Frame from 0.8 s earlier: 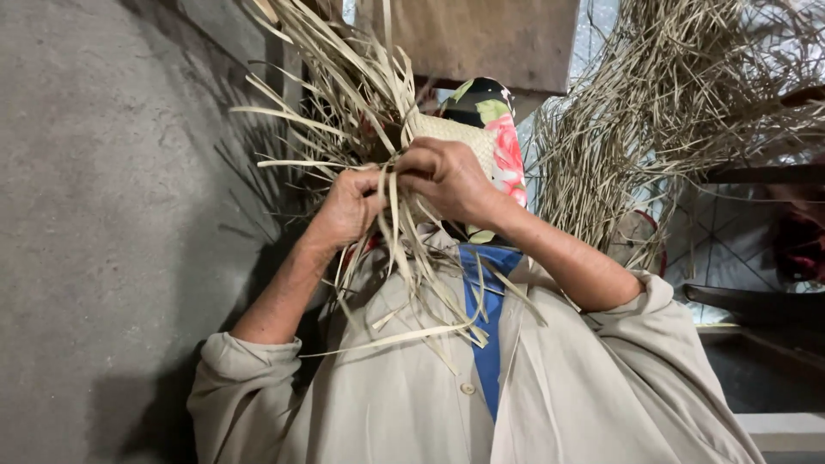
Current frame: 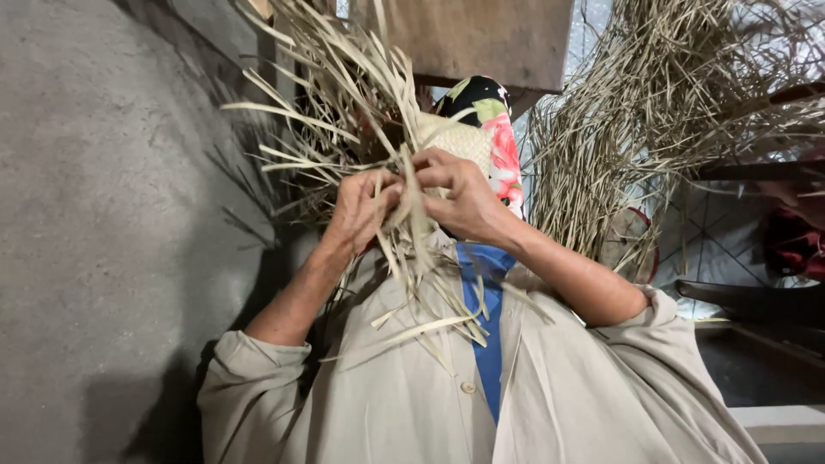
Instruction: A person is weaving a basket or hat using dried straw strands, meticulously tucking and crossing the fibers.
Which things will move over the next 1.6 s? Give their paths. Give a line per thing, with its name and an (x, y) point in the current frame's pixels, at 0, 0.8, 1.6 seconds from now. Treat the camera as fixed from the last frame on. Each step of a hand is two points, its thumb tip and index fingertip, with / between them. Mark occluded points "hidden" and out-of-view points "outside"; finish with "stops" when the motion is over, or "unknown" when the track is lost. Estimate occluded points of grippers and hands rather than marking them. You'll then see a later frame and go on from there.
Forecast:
right hand: (399, 202)/(403, 202) (422, 182)/(408, 180) (419, 206)/(420, 199)

